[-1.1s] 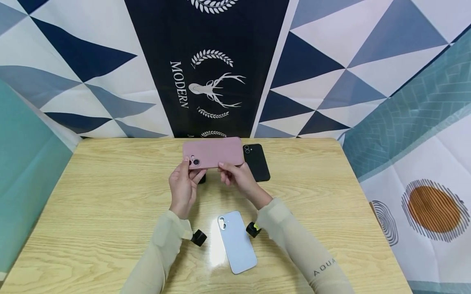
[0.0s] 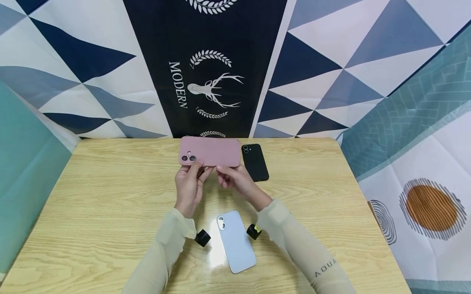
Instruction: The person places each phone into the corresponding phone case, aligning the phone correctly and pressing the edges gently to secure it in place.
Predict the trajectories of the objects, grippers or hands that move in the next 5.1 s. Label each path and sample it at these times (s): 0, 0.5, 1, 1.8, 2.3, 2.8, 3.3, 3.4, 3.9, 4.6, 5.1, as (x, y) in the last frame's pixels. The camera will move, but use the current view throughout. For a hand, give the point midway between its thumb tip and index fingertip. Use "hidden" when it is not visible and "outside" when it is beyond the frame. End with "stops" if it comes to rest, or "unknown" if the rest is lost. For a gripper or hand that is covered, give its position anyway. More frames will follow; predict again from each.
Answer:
phone in pink case: (210, 152) (207, 157) (214, 166) (219, 182) (217, 172) (218, 159) (221, 153) stops
left hand: (208, 158) (202, 161) (208, 164) (218, 173) (211, 163) (209, 158) (218, 166) (218, 165) (213, 164) (210, 164) (209, 163)
right hand: (225, 169) (234, 173) (233, 159) (238, 160) (243, 153) (249, 146) (252, 144) (253, 144) (253, 147) (256, 157) (255, 158)

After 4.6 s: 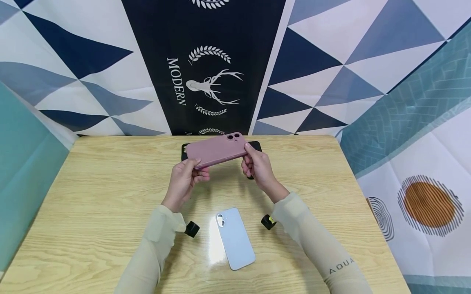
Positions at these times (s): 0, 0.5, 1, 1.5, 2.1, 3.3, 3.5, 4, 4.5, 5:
phone in pink case: (216, 150) (217, 150) (219, 150) (218, 150) (219, 149) (225, 150) stops
left hand: (209, 162) (208, 160) (210, 161) (209, 160) (208, 160) (214, 162) (215, 161) (219, 162) stops
right hand: (255, 154) (254, 155) (256, 154) (252, 154) (248, 156) (233, 164) (232, 165) (230, 167) (232, 166) (228, 170)

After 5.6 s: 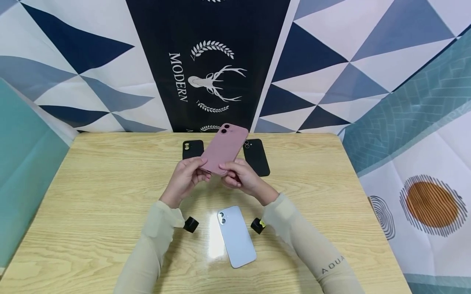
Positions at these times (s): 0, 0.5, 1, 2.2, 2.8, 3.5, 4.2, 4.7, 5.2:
phone in pink case: (224, 149) (222, 143) (222, 142) (223, 149) (226, 155) (225, 160) stops
left hand: (215, 161) (215, 159) (217, 160) (225, 169) (205, 166) (193, 160) (190, 158) stops
right hand: (236, 171) (230, 170) (233, 170) (239, 148) (241, 153) (240, 157) (238, 158) stops

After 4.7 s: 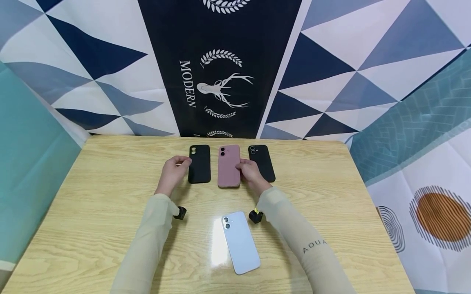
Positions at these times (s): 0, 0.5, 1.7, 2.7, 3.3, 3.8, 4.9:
right hand: (243, 162) (242, 163) (244, 166) (245, 164) (245, 165) (247, 177) (242, 216)

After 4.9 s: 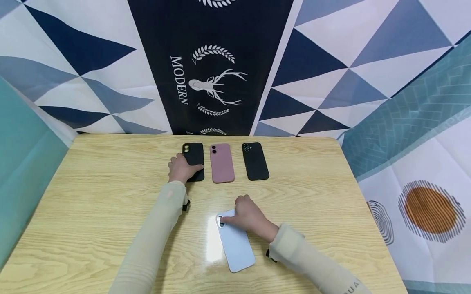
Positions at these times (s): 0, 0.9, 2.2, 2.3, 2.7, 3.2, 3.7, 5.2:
light blue phone: (236, 241) (235, 241) (235, 241) (234, 241) (230, 237) (230, 235) (233, 220) (229, 194)
black phone case: (194, 162) (193, 162) (192, 163) (192, 163) (191, 163) (190, 162) (193, 160) (209, 178)
left hand: (199, 160) (200, 162) (191, 161) (191, 161) (190, 162) (188, 161) (189, 159) (204, 175)
right hand: (236, 214) (236, 225) (236, 222) (236, 223) (234, 216) (233, 212) (241, 199) (239, 173)

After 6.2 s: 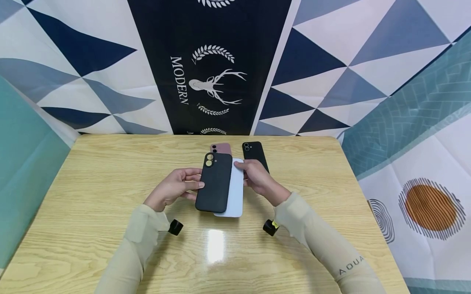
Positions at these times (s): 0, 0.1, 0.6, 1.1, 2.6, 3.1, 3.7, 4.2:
black phone case: (214, 183) (215, 183) (217, 183) (219, 185) (221, 183) (221, 183) (223, 184) (225, 193)
left hand: (211, 178) (212, 179) (214, 179) (216, 180) (219, 180) (219, 181) (223, 185) (220, 172)
right hand: (241, 165) (241, 164) (244, 161) (243, 161) (243, 155) (236, 156) (235, 162) (230, 169)

